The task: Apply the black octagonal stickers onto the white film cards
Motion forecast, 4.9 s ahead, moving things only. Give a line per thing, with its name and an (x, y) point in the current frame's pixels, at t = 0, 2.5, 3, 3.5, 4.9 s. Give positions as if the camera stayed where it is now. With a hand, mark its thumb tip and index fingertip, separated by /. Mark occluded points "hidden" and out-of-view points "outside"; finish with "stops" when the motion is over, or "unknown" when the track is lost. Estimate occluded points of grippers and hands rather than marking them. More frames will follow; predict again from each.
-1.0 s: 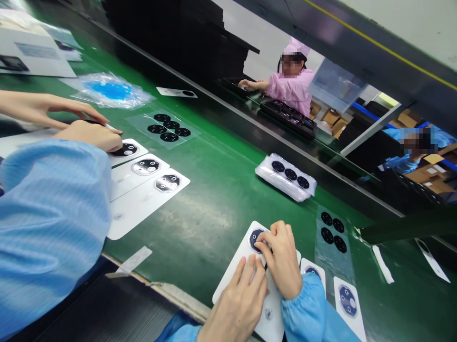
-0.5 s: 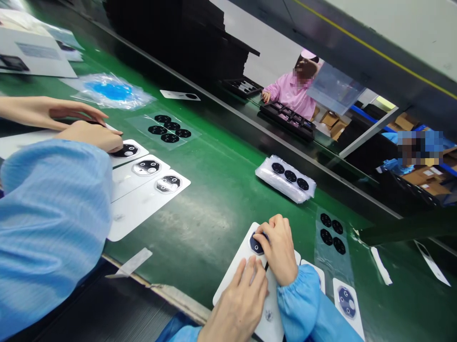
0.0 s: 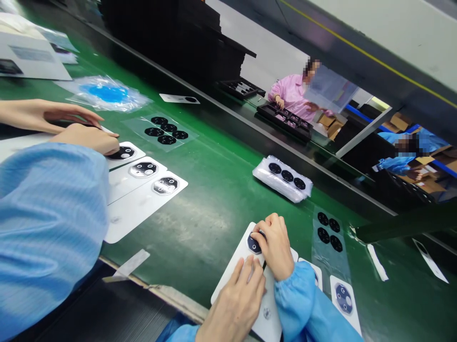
left hand: (260, 284)/(263, 271) (258, 278)/(262, 271) (251, 246)/(261, 245) (258, 240)/(264, 241) (259, 228)/(265, 233)
right hand: (258, 229)/(257, 234) (297, 282)/(286, 254) (258, 289)/(254, 271) (258, 282)/(256, 271) (248, 288)/(254, 269)

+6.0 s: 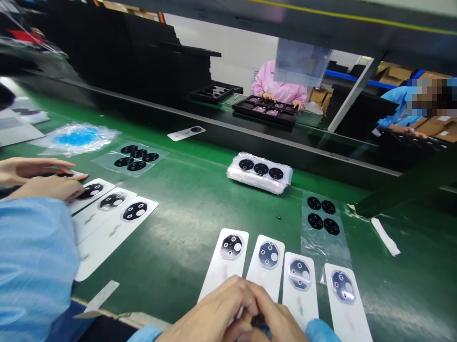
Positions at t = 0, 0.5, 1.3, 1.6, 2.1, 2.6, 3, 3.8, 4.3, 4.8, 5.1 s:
left hand: (243, 310)/(249, 322) (254, 261)/(273, 253) (268, 237)/(277, 241) (270, 237)/(277, 244) (269, 254)/(277, 261) (268, 238)/(276, 244) (271, 239)/(278, 248) (264, 265)/(273, 274) unknown
right hand: (243, 324)/(242, 280) (270, 302)/(257, 294) (274, 300)/(259, 286) (275, 300)/(259, 289) (277, 302)/(259, 288) (275, 303)/(259, 288) (275, 301)/(258, 288) (276, 306)/(259, 292) (285, 312)/(262, 305) (319, 320)/(305, 311) (318, 307)/(301, 307)

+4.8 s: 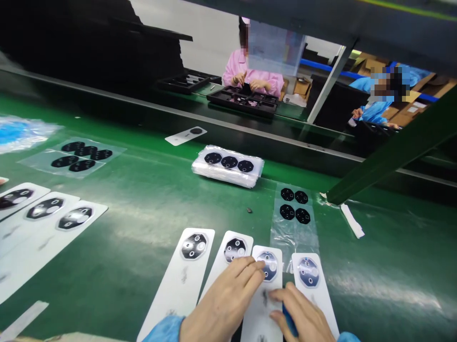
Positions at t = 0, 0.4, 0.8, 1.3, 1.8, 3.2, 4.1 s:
left hand: (253, 284)/(269, 281) (256, 275)/(273, 266) (256, 269)/(270, 266) (263, 247)/(273, 254) (270, 267)/(277, 273) (296, 282)/(314, 271) (302, 260)/(314, 267)
right hand: (277, 313)/(269, 305) (277, 300)/(264, 301) (279, 298)/(266, 298) (283, 305)/(266, 297) (281, 309)/(266, 296) (318, 323)/(313, 297) (327, 319)/(310, 300)

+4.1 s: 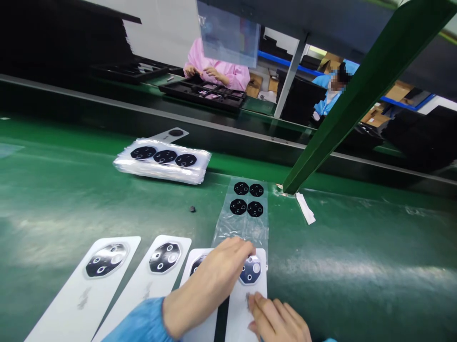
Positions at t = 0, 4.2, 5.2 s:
white film card with camera cutout: (196, 290) (184, 325) (171, 305)
left hand: (240, 260)/(255, 264) outside/(156, 329) (162, 298)/(187, 254)
right hand: (257, 320)/(249, 301) (207, 247)/(210, 258) (173, 235)/(191, 246)

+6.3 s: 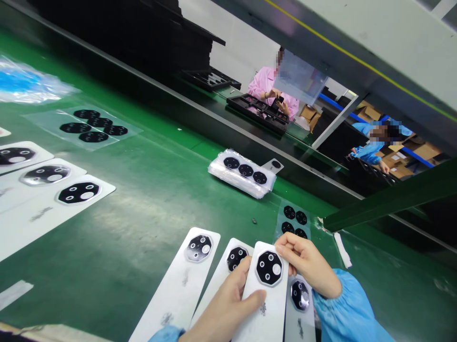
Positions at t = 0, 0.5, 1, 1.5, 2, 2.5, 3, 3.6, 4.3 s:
black octagonal sticker: (301, 234) (301, 234) (301, 234) (301, 234) (301, 234) (303, 237) (314, 235) (272, 272) (272, 271)
left hand: (269, 293)/(272, 261) (269, 289)/(271, 261) (271, 289)/(272, 258) (268, 281)/(263, 254) (267, 281)/(262, 255) (269, 284)/(268, 256) (266, 280)/(264, 253) (258, 275)/(263, 255) (258, 274)/(262, 257)
right hand: (274, 244)/(276, 256) (274, 244)/(276, 256) (275, 246)/(277, 258) (313, 229)/(311, 225) (301, 243)/(304, 231) (304, 243)/(301, 230) (313, 245)/(311, 229) (281, 283)/(272, 260) (279, 282)/(272, 261)

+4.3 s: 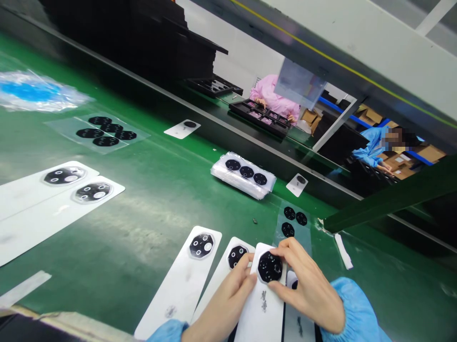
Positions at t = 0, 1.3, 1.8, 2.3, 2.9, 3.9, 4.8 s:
white film card with camera cutout: (263, 300) (257, 304) (255, 307) (254, 312) (254, 313) (259, 313) (268, 333)
black octagonal sticker: (270, 267) (266, 272) (266, 275) (266, 278) (265, 279) (270, 278) (275, 303)
left hand: (257, 271)/(262, 255) (257, 269)/(252, 254) (258, 266)/(253, 254) (259, 269)/(260, 278) (258, 267)/(259, 278) (271, 289)/(267, 263) (279, 272)/(267, 287)
right hand: (277, 279)/(270, 258) (267, 285)/(266, 265) (266, 290)/(267, 268) (266, 295)/(269, 272) (264, 298)/(268, 268) (278, 285)/(278, 263) (278, 273)/(280, 282)

